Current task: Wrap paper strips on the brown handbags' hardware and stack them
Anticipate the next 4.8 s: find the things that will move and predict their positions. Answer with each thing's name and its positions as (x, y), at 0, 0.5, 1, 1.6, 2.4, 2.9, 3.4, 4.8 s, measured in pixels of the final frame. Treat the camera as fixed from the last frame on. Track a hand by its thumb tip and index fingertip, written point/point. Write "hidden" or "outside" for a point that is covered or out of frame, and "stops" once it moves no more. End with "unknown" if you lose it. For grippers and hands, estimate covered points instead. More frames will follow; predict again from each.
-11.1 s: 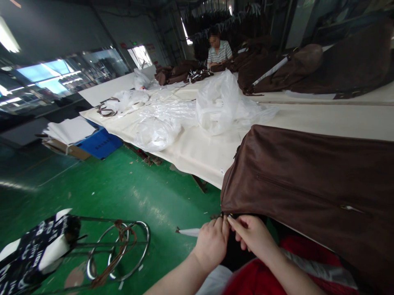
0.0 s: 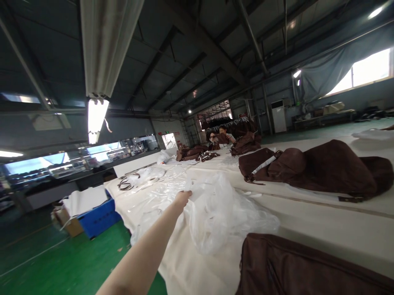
bunch of white paper strips: (188, 205) (329, 259) outside outside outside stops
left hand: (194, 190)/(193, 192) (324, 279)/(311, 277) outside outside outside outside outside unknown

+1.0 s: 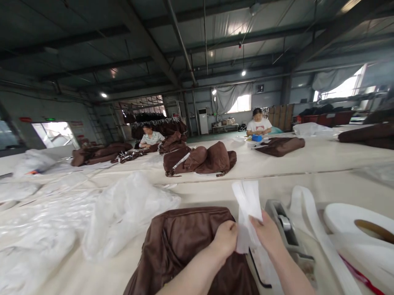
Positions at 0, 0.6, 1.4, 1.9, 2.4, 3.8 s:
bunch of white paper strips: (247, 215) (253, 223) (254, 236) stops
white paper strip: hidden hidden hidden hidden (260, 219) outside
left hand: (242, 222)/(243, 236) (234, 235)/(238, 237) (202, 262)/(206, 263) (191, 270)/(196, 276) (187, 272)/(192, 280) outside
right hand: (252, 217)/(252, 212) (256, 253)/(247, 246) unknown

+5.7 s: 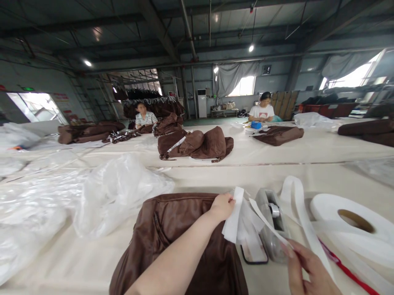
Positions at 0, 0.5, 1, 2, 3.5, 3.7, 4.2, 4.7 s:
white paper strip: (233, 215) (206, 203) (225, 206) outside outside outside outside outside
long white paper strip: (269, 225) (256, 215) (242, 196) (241, 214) stops
left hand: (234, 201)/(236, 204) (204, 189)/(205, 189) (219, 194)/(220, 195) (139, 265)/(140, 267) outside outside outside outside
right hand: (284, 248)/(283, 238) (263, 242)/(257, 234) (250, 210)/(245, 209) (176, 278)/(177, 271) outside outside outside outside

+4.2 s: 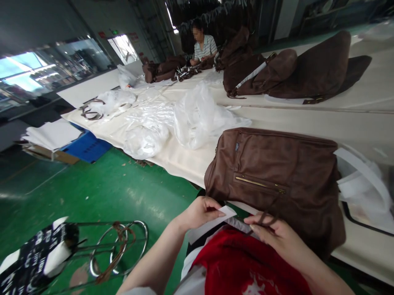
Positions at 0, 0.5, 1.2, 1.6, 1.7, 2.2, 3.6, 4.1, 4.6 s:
white paper strip: (208, 225) (214, 226) (216, 230) (217, 231) (219, 231) (229, 228) (256, 214) (261, 218) (266, 226)
left hand: (227, 216)/(226, 217) (230, 221)/(226, 219) (238, 226)/(233, 224) (239, 227)/(235, 225) (244, 228)/(239, 226) (252, 219)/(236, 226) (278, 201)/(269, 207) (290, 202)/(279, 206) (283, 195)/(280, 198)
right hand: (253, 225)/(247, 225) (264, 215)/(260, 213) (259, 210)/(256, 212) (260, 213)/(257, 214) (257, 213)/(253, 215) (276, 201)/(267, 205) (298, 206)/(290, 196) (298, 206)/(289, 197) (287, 197)/(284, 207)

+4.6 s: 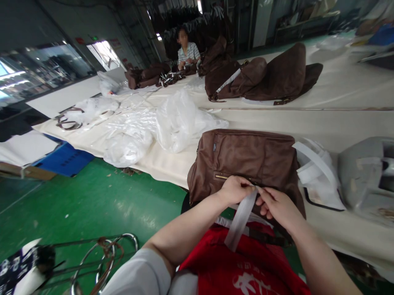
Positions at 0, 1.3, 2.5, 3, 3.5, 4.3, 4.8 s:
white paper strip: (241, 218) (250, 186) (252, 187) (247, 184) (248, 184) (249, 190) (230, 214)
piece of clear tape: hidden hidden hidden hidden outside (252, 192) (252, 194)
left hand: (255, 188)/(254, 191) (245, 189)/(248, 191) (250, 189)/(254, 199) (251, 186)/(245, 195) (252, 187)/(244, 194) (246, 193)/(250, 202) (251, 186)/(248, 200)
right hand: (258, 189)/(257, 199) (253, 187)/(252, 195) (250, 184)/(251, 194) outside outside (252, 190)/(251, 199) (251, 194)/(250, 202)

